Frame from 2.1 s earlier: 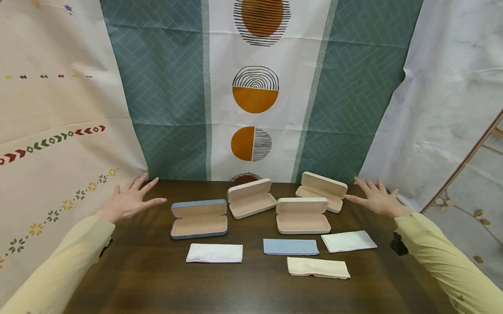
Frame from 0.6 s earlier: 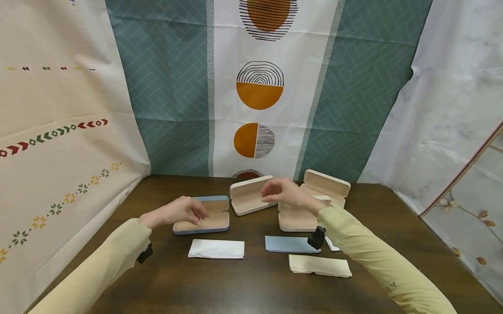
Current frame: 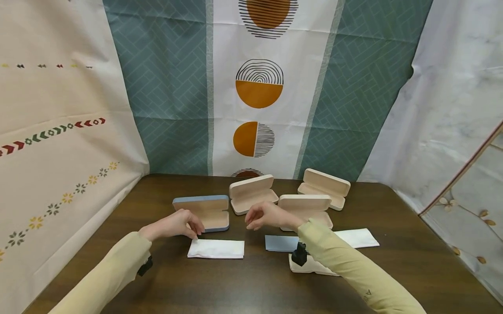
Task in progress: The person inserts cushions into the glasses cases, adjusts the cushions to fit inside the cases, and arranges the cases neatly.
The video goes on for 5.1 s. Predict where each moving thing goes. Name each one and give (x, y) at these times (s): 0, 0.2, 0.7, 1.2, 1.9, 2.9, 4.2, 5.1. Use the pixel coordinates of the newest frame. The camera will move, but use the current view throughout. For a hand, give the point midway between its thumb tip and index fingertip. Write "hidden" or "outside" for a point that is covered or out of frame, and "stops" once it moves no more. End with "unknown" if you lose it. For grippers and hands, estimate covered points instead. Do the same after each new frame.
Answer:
white folded cloth cushion: (216, 249) (216, 249) (216, 249) (216, 249) (217, 244) (212, 221) (201, 220) (200, 222)
left hand: (197, 236) (198, 238) (198, 241) (195, 243) (194, 237) (190, 223) (180, 223) (175, 221)
right hand: (245, 226) (241, 233) (237, 242) (235, 244) (237, 240) (231, 216) (219, 217) (220, 217)

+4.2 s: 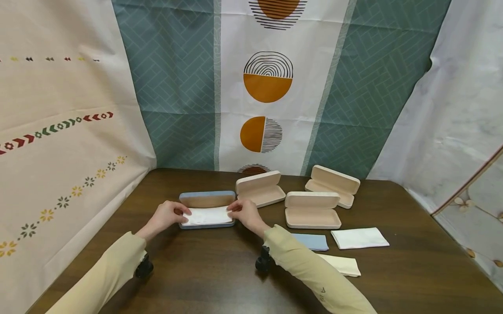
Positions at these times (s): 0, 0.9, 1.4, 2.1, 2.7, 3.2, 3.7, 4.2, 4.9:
left hand: (186, 218) (182, 217) (176, 199) (180, 198) (181, 197) (180, 200) (180, 203) (180, 207) (183, 208)
right hand: (225, 213) (227, 213) (232, 200) (226, 196) (226, 194) (227, 196) (227, 200) (228, 203) (227, 208)

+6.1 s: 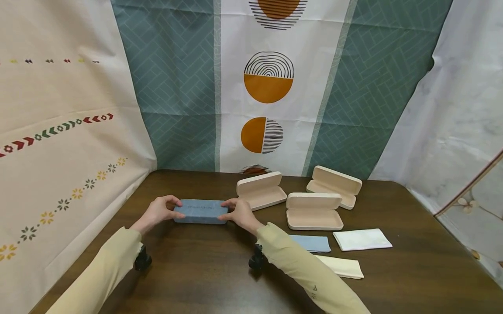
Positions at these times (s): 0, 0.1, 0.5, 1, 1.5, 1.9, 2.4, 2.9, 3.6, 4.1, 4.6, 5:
blue glasses case: (201, 211) (200, 209) (198, 204) (196, 201) (198, 202) stops
left hand: (180, 212) (179, 209) (177, 203) (176, 201) (175, 198) (185, 190) (230, 191) (272, 212) (275, 232) (277, 236) stops
right hand: (217, 212) (215, 210) (212, 205) (211, 203) (212, 199) (227, 192) (257, 197) (291, 214) (315, 237) (315, 241) stops

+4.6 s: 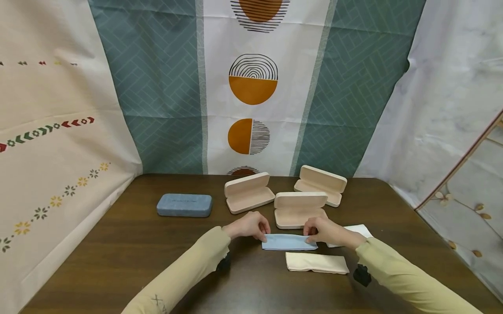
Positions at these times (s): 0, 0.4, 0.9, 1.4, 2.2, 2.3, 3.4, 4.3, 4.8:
light blue folded cloth cushion: (288, 242) (289, 244) (291, 227) (295, 215) (303, 216) stops
left hand: (266, 238) (265, 239) (267, 222) (271, 213) (282, 217) (283, 218) (280, 220) (274, 195) (280, 195)
right hand: (303, 241) (303, 240) (307, 221) (312, 212) (319, 212) (318, 212) (318, 217) (327, 197) (320, 195)

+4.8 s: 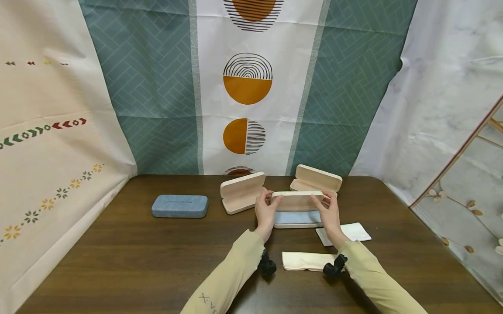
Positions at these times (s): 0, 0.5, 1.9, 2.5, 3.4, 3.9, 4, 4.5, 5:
left hand: (276, 195) (278, 196) (279, 203) (279, 208) (279, 207) (279, 208) (279, 208) (279, 210) (277, 219)
right hand: (315, 194) (315, 193) (318, 201) (317, 204) (319, 207) (319, 210) (319, 210) (319, 212) (318, 219)

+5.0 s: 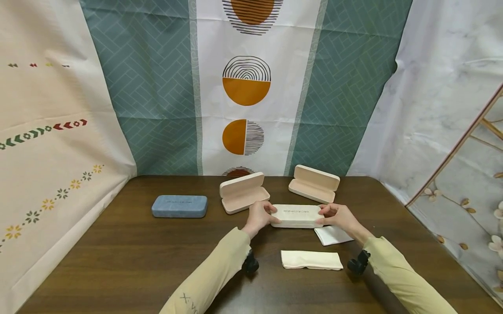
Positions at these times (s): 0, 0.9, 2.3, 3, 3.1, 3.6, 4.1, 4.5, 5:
cream glasses case: (297, 215) (277, 219) (213, 230) (187, 234) (184, 235) (171, 234) (169, 234) (177, 234) (177, 234)
left hand: (276, 219) (255, 220) (190, 228) (163, 232) (160, 232) (147, 232) (142, 229) (163, 210) (221, 212)
right hand: (316, 218) (294, 220) (232, 226) (205, 233) (202, 233) (190, 233) (195, 224) (229, 213) (269, 216)

